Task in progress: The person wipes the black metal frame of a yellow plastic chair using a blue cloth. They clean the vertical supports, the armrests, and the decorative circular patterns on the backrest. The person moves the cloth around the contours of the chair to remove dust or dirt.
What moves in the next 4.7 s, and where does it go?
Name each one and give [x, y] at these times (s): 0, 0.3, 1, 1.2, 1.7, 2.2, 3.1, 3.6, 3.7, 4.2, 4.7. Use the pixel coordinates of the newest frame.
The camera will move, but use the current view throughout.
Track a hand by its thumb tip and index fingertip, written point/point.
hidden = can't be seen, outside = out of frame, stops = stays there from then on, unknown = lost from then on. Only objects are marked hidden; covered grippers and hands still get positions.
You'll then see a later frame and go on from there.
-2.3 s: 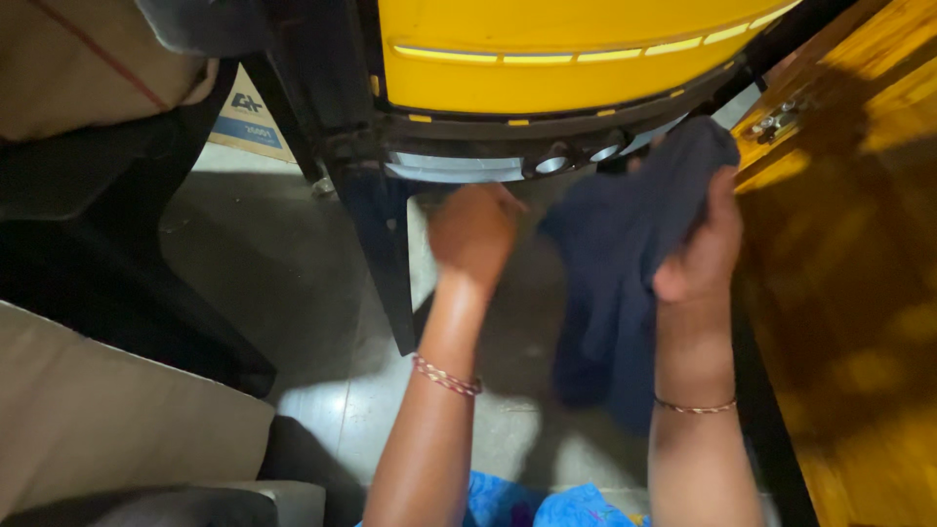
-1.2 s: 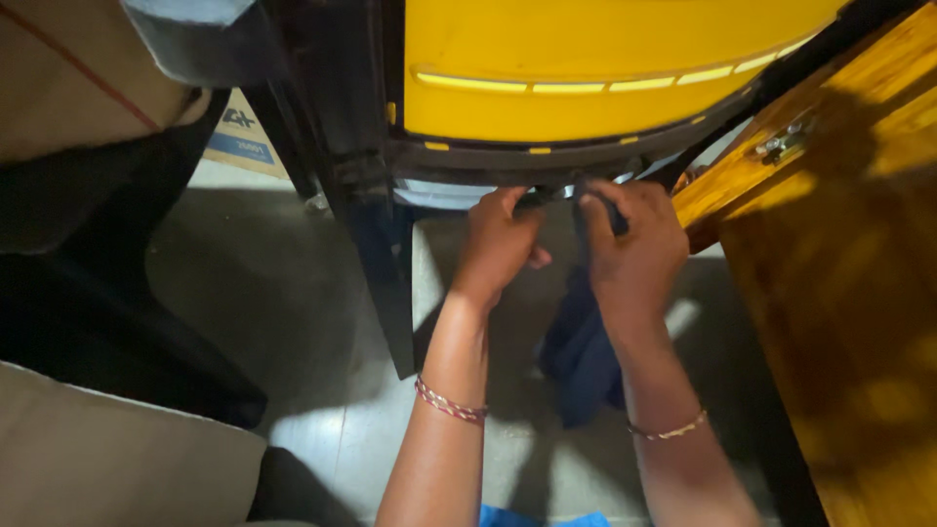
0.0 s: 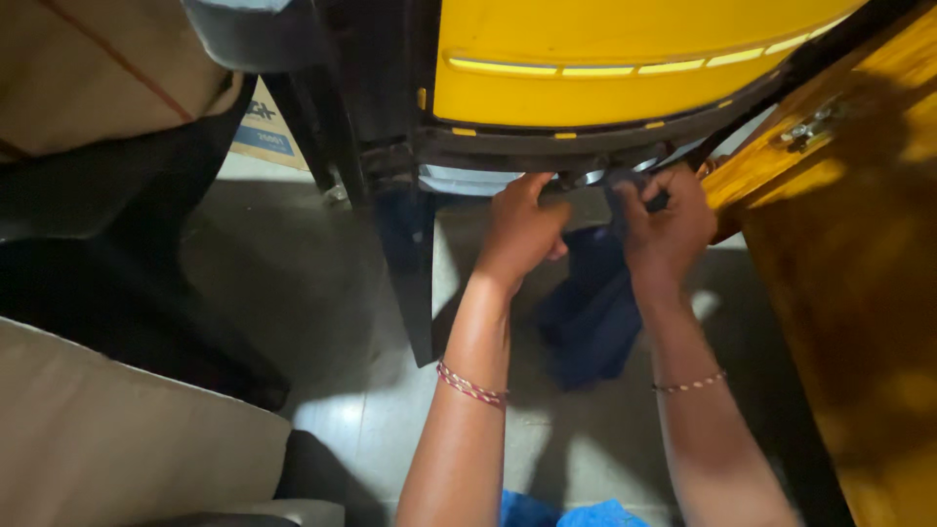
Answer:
dark blue cloth: [597, 285] [576, 278] [580, 300] [561, 283] [541, 293] [639, 296] [631, 279] [593, 337] [632, 271] [545, 279] [701, 217]
left hand: [559, 208]/[563, 179] [542, 177]/[562, 178] [538, 175]/[557, 178] [537, 167]/[552, 182] [547, 167]/[561, 170] [597, 185]/[564, 167] [578, 176]/[554, 188] [566, 164]/[544, 207] [559, 167]/[543, 221] [547, 177]/[548, 198] [541, 185]/[552, 216]
right hand: [622, 184]/[653, 197] [600, 169]/[623, 177] [596, 201]/[607, 186] [571, 206]/[578, 187] [575, 205]/[583, 192] [665, 164]/[678, 154] [681, 183]/[689, 170] [656, 222]/[677, 207] [676, 190]/[710, 174] [572, 237]/[601, 203] [673, 157]/[762, 138]

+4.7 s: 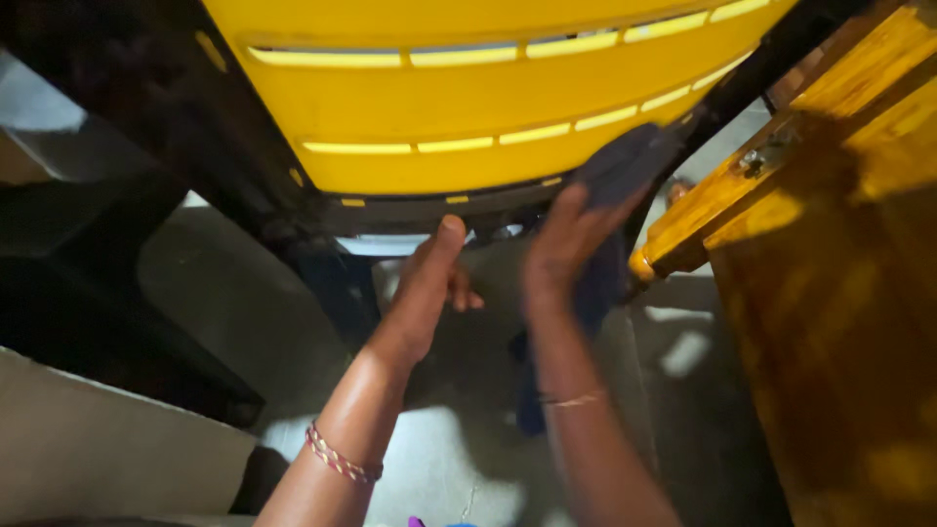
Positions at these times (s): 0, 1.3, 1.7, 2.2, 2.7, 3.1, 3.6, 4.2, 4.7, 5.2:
dark blue cloth: [600, 256] [456, 269] [438, 308] [448, 306] [531, 311] [593, 285] [594, 258] [588, 279] [580, 278] [593, 283]
left hand: [447, 225]/[472, 251] [235, 253]/[344, 209] [249, 251]/[360, 222] [250, 266]/[351, 239] [300, 270]/[399, 228] [422, 268]/[444, 231] [476, 251]/[472, 211] [459, 253]/[456, 234] [452, 258]/[446, 234] [447, 257]/[440, 229]
right hand: [570, 197]/[656, 178] [359, 276]/[356, 246] [334, 280]/[336, 250] [361, 269]/[347, 244] [584, 254]/[600, 207] [658, 180]/[682, 153] [663, 193]/[682, 149] [631, 214]/[642, 191] [643, 208]/[658, 181] [656, 189]/[658, 175]

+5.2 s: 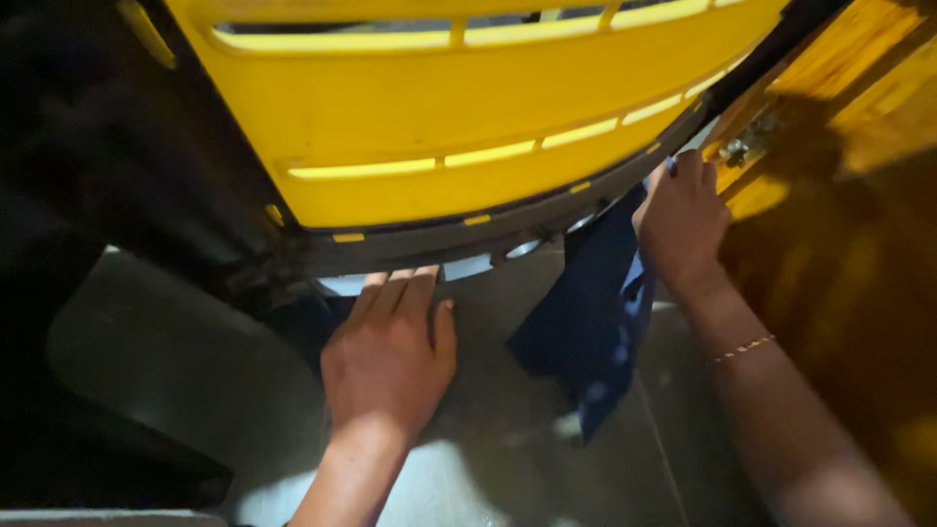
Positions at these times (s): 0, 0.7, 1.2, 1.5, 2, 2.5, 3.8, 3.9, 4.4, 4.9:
dark blue cloth: [597, 305] [510, 321] [349, 412] [382, 378] [329, 441] [285, 348] [332, 402] [317, 385] [306, 398] [423, 372]
left hand: [444, 304]/[432, 270] [327, 321]/[305, 376] [268, 303]/[193, 357] [233, 267]/[197, 302] [227, 273]/[207, 313] [235, 274]/[213, 314] [247, 275]/[215, 315] [247, 274]/[216, 311] [248, 278]/[218, 314] [244, 272]/[223, 303]
right hand: [657, 197]/[657, 182] [526, 346]/[544, 310] [323, 304]/[310, 264] [402, 323]/[377, 301] [307, 323]/[298, 289] [302, 348]/[339, 323] [373, 384]/[380, 380] [362, 352]/[366, 344] [324, 295]/[310, 299] [340, 287]/[317, 277]

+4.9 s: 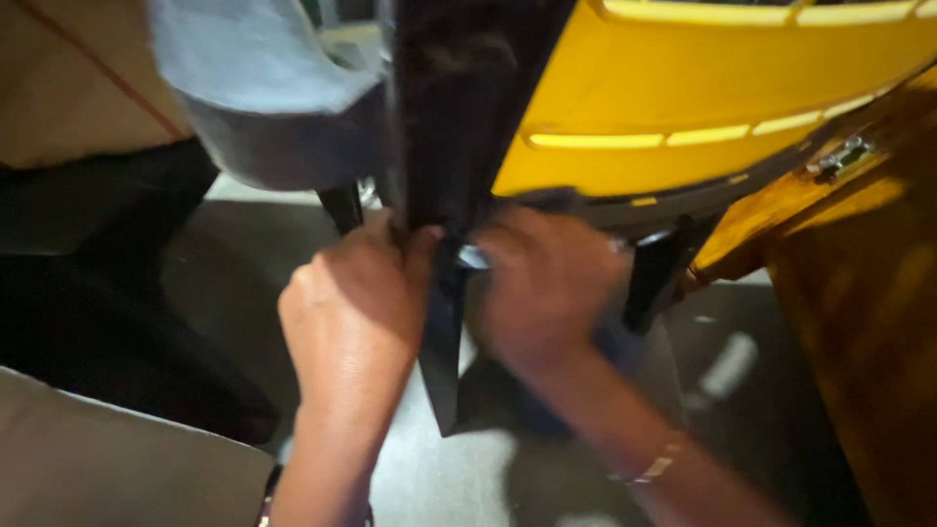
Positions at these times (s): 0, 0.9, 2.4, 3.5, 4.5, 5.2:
dark blue cloth: [593, 344] [677, 305] [807, 270] [746, 317] [732, 330] [728, 329]
left hand: [433, 227]/[401, 257] [572, 272]/[547, 237] [549, 195]/[540, 162] [752, 233]/[760, 199] stops
right hand: [505, 252]/[489, 240] [790, 174]/[796, 156] [929, 190]/outside [769, 252]/[785, 220] [747, 268]/[761, 237] [749, 238]/[784, 208]

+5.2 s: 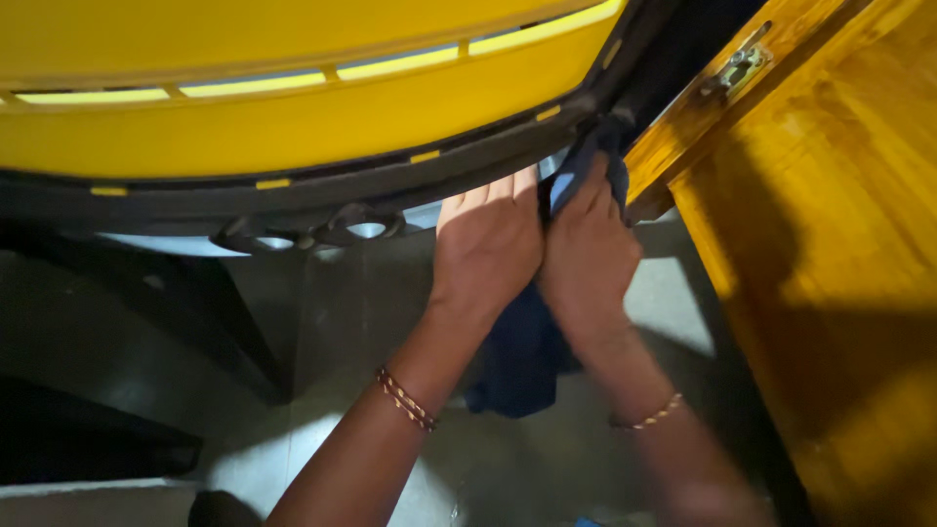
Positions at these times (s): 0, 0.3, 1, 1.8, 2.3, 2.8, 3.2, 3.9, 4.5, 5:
dark blue cloth: [530, 322] [549, 326] [586, 242] [513, 306] [490, 364] [514, 301] [517, 251] [487, 336] [478, 340] [529, 273]
left hand: [530, 201]/[521, 146] [526, 200]/[518, 144] [509, 227]/[511, 189] [478, 206]/[496, 154] [472, 214]/[481, 176] [464, 210]/[474, 190] [466, 205]/[482, 178] [478, 194]/[505, 157] [491, 176]/[502, 153] [476, 175]/[492, 153]
right hand: [554, 201]/[598, 157] [596, 233]/[615, 229] [627, 210]/[673, 195] [544, 264]/[554, 255] [492, 314]/[501, 306] [487, 267]/[528, 245] [488, 228]/[585, 211] [503, 309]/[550, 281] [517, 335]/[524, 318] [559, 207]/[575, 190]

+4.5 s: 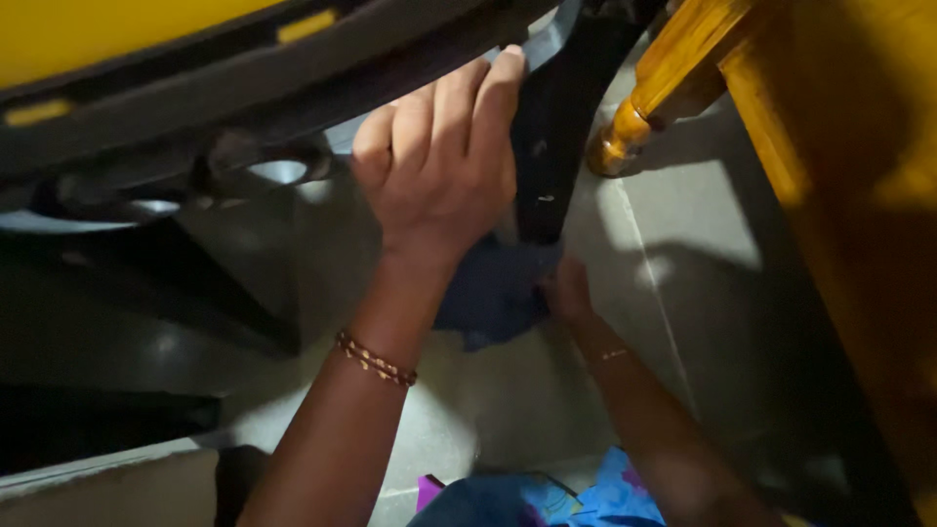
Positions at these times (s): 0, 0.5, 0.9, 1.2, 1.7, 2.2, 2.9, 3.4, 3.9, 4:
dark blue cloth: [495, 290] [545, 211] [550, 249] [537, 249] [556, 168] [519, 245] [551, 114] [528, 235] [522, 259] [520, 263]
left hand: [489, 84]/[502, 46] [467, 86]/[486, 48] [474, 78]/[489, 37] [475, 88]/[487, 52] [488, 104]/[507, 44] [481, 111]/[513, 49] [475, 100]/[494, 22] [466, 99]/[495, 8] [479, 92]/[502, 11] [479, 90]/[500, 13]
right hand: [536, 280]/[542, 261] [575, 127]/[592, 102] [579, 187]/[579, 178] [564, 193]/[575, 170] [541, 129]/[625, 70] [518, 208]/[599, 161] [520, 128]/[603, 97] [512, 203]/[576, 167] [514, 245]/[554, 211] [516, 250]/[554, 217]

